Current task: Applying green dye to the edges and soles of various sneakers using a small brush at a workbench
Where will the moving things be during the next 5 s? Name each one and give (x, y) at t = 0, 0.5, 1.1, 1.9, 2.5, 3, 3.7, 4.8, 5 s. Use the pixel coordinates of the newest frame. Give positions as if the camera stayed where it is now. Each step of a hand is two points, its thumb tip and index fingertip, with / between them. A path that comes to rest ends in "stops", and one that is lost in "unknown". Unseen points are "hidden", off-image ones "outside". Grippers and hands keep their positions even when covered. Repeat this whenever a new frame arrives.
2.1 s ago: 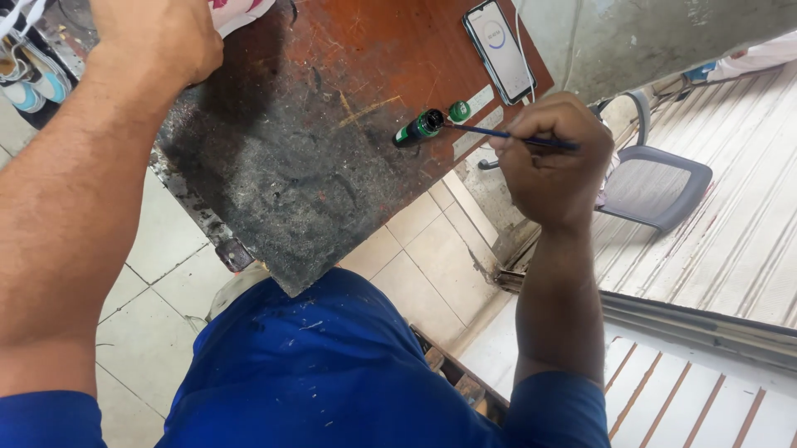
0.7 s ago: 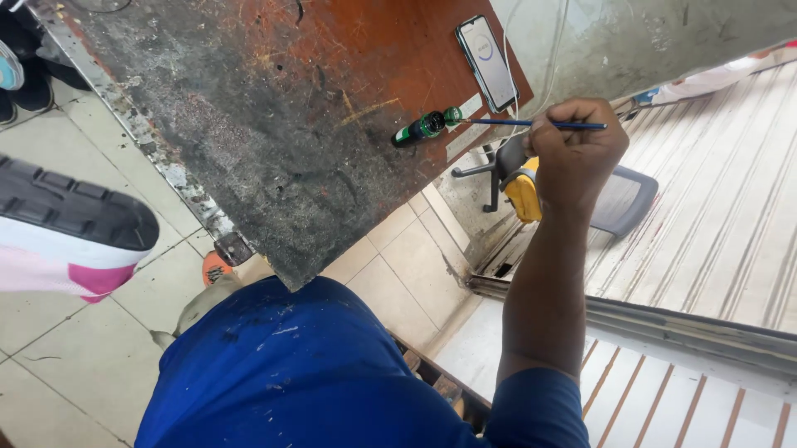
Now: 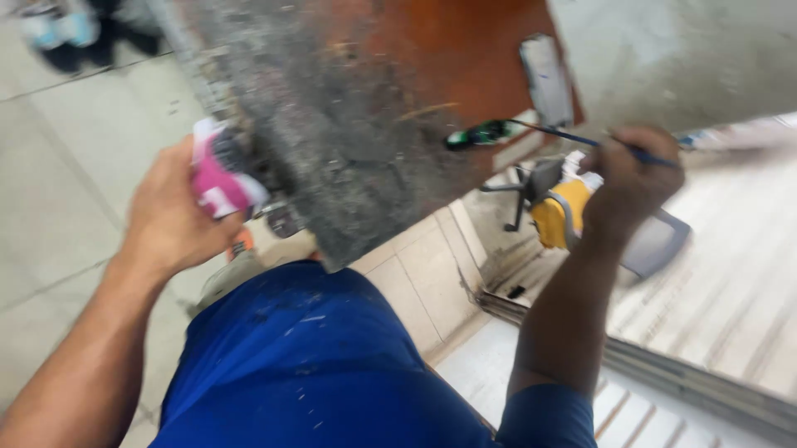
thin blue paintbrush: (592, 142) (457, 189) (377, 163) (362, 167) (361, 165) (360, 169) (362, 175) (327, 159) (326, 159)
pink and white sneaker: (224, 172) (221, 188) (207, 190) (208, 194) (207, 192) (207, 192) (207, 193) (238, 208) (236, 210)
left hand: (240, 209)/(230, 165) (262, 218)/(240, 135) (229, 195)/(230, 150) (227, 188)/(230, 158) (227, 189)/(231, 151) (227, 188)/(231, 152) (225, 188)/(230, 157) (266, 248)/(230, 185) (262, 250)/(228, 188)
right hand: (603, 152)/(611, 143) (490, 214)/(477, 209) (338, 177)/(357, 169) (322, 170)/(338, 166) (321, 169)/(337, 166) (319, 176)/(335, 173) (318, 186)/(338, 184) (285, 175)/(293, 179) (285, 177)/(294, 180)

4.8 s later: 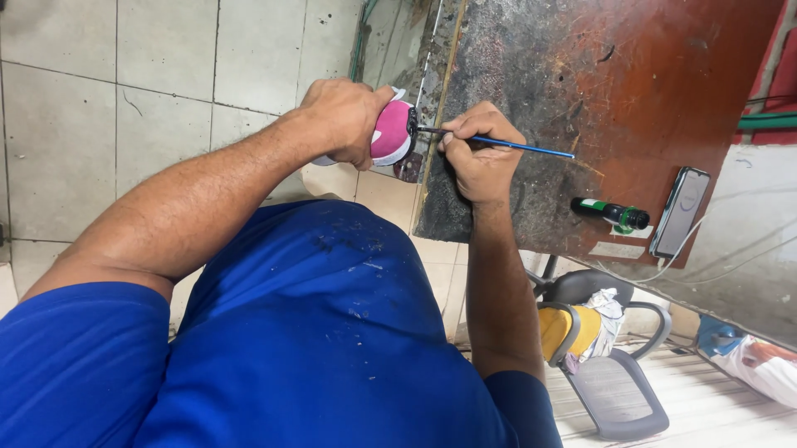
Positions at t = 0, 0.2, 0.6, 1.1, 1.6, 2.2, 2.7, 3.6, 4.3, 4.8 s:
pink and white sneaker: (371, 129) (370, 130) (370, 131) (368, 131) (362, 130) (355, 126) (352, 123) (353, 108) stops
left hand: (368, 178)/(378, 107) (364, 177)/(376, 109) (364, 176)/(375, 111) (365, 176)/(375, 109) (362, 173)/(374, 108) (366, 172)/(375, 103) (369, 172)/(376, 102) (371, 124)/(387, 85) (372, 126)/(389, 84) (367, 142)/(386, 89)

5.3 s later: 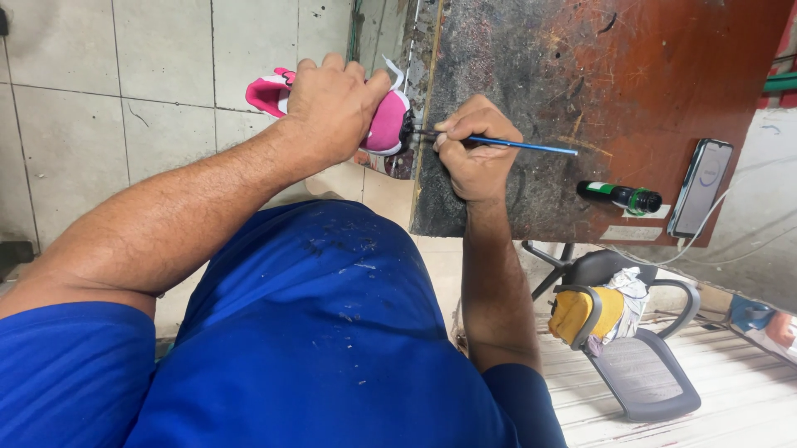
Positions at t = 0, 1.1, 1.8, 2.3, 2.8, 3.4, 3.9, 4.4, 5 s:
thin blue paintbrush: (494, 142) (481, 143) (484, 136) (487, 134) (485, 135) (485, 144) (467, 146) (465, 148) (475, 139)
pink and white sneaker: (336, 111) (335, 126) (335, 116) (335, 107) (333, 112) (334, 119) (341, 152) (339, 153) (336, 134)
left hand: (362, 134)/(369, 88) (351, 161)/(358, 99) (360, 148)/(362, 92) (353, 110)/(369, 76) (367, 151)/(364, 91) (355, 151)/(361, 95) (351, 189)/(356, 123) (352, 188)/(359, 118) (344, 166)/(357, 106)
right hand: (439, 132)/(450, 138) (433, 127)/(439, 135) (436, 121)/(443, 132) (440, 120)/(448, 129) (436, 125)/(445, 132) (436, 130)/(443, 139) (420, 130)/(432, 144) (417, 135)/(428, 149) (429, 125)/(436, 136)

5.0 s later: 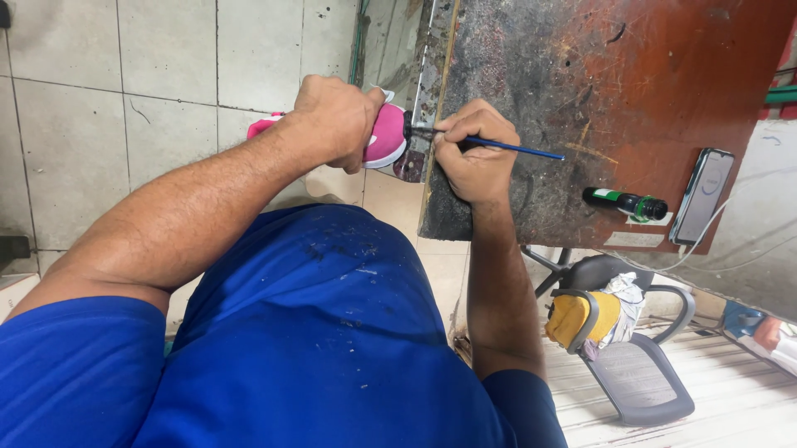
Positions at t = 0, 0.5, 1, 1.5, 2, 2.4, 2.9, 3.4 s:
thin blue paintbrush: (487, 143) (532, 164) (511, 145) (509, 150) (516, 132) (515, 114) hidden hidden
pink and white sneaker: (345, 134) (371, 73) outside outside outside stops
left hand: (354, 166)/(367, 107) (359, 117)/(374, 48) outside outside (206, 119)/(211, 100) (78, 291)/(72, 287) outside outside/(12, 1)
right hand: (441, 128)/(448, 139) (470, 152)/(497, 147) (468, 157)/(498, 134) (473, 151)/(499, 137) (480, 135)/(521, 116) (497, 116)/(557, 111) (260, 26)/(283, 7) (323, 49)/(333, 51)

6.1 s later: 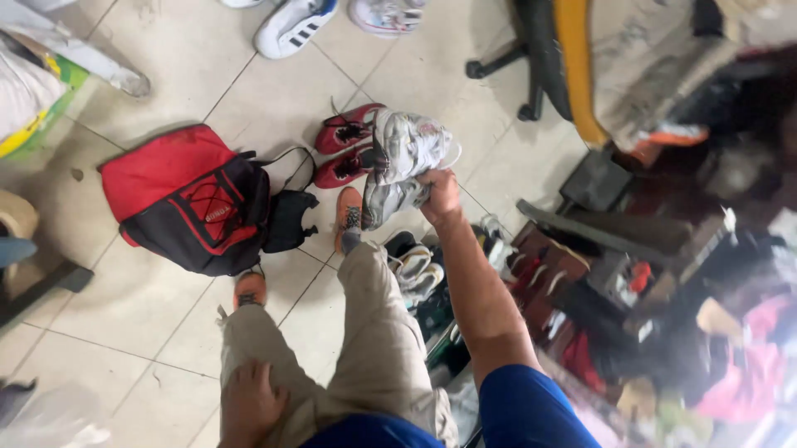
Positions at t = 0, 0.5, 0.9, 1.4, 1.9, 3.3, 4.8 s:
grey sneaker with green heel: (408, 143) outside outside outside outside outside outside
grey sneaker with green heel: (394, 199) outside outside outside outside outside hidden
right hand: (418, 181)/(414, 173) outside outside outside outside outside outside

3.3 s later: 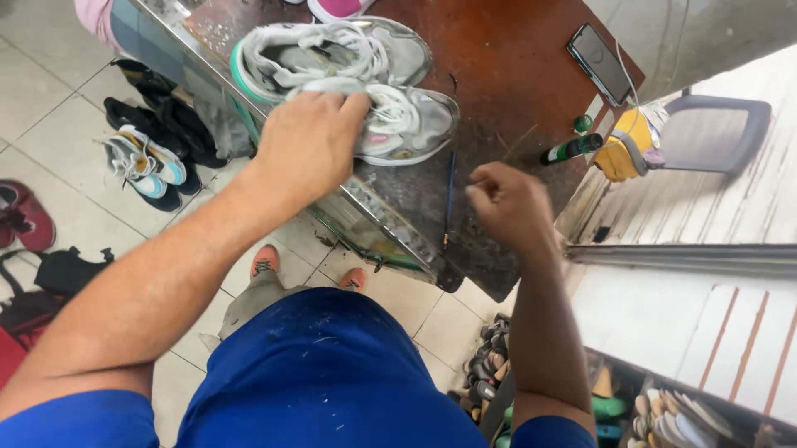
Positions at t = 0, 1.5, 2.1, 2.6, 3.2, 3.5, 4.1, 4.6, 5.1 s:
thin blue paintbrush: (450, 199) (649, 230) (703, 143) (618, 132) (681, 119) (680, 121) (651, 124) (679, 117) (530, 194)
grey sneaker with green heel: (376, 122) (359, 198) (357, 214) (335, 259) (354, 255) (356, 254) (353, 254) (359, 257) (352, 266)
left hand: (341, 130)/(341, 126) (338, 231)/(324, 216) (353, 249)/(337, 195) (346, 256)/(325, 240) (385, 252)/(358, 249) (393, 244)/(369, 250) (389, 244)/(365, 248) (395, 246)/(372, 250) (390, 256)/(354, 256)
right hand: (473, 189)/(469, 188) (639, 234)/(639, 223) (679, 142)/(687, 148) (610, 136)/(615, 140) (672, 118)/(685, 118) (673, 118)/(690, 115) (641, 124)/(641, 125) (686, 122)/(696, 111) (528, 203)/(533, 198)

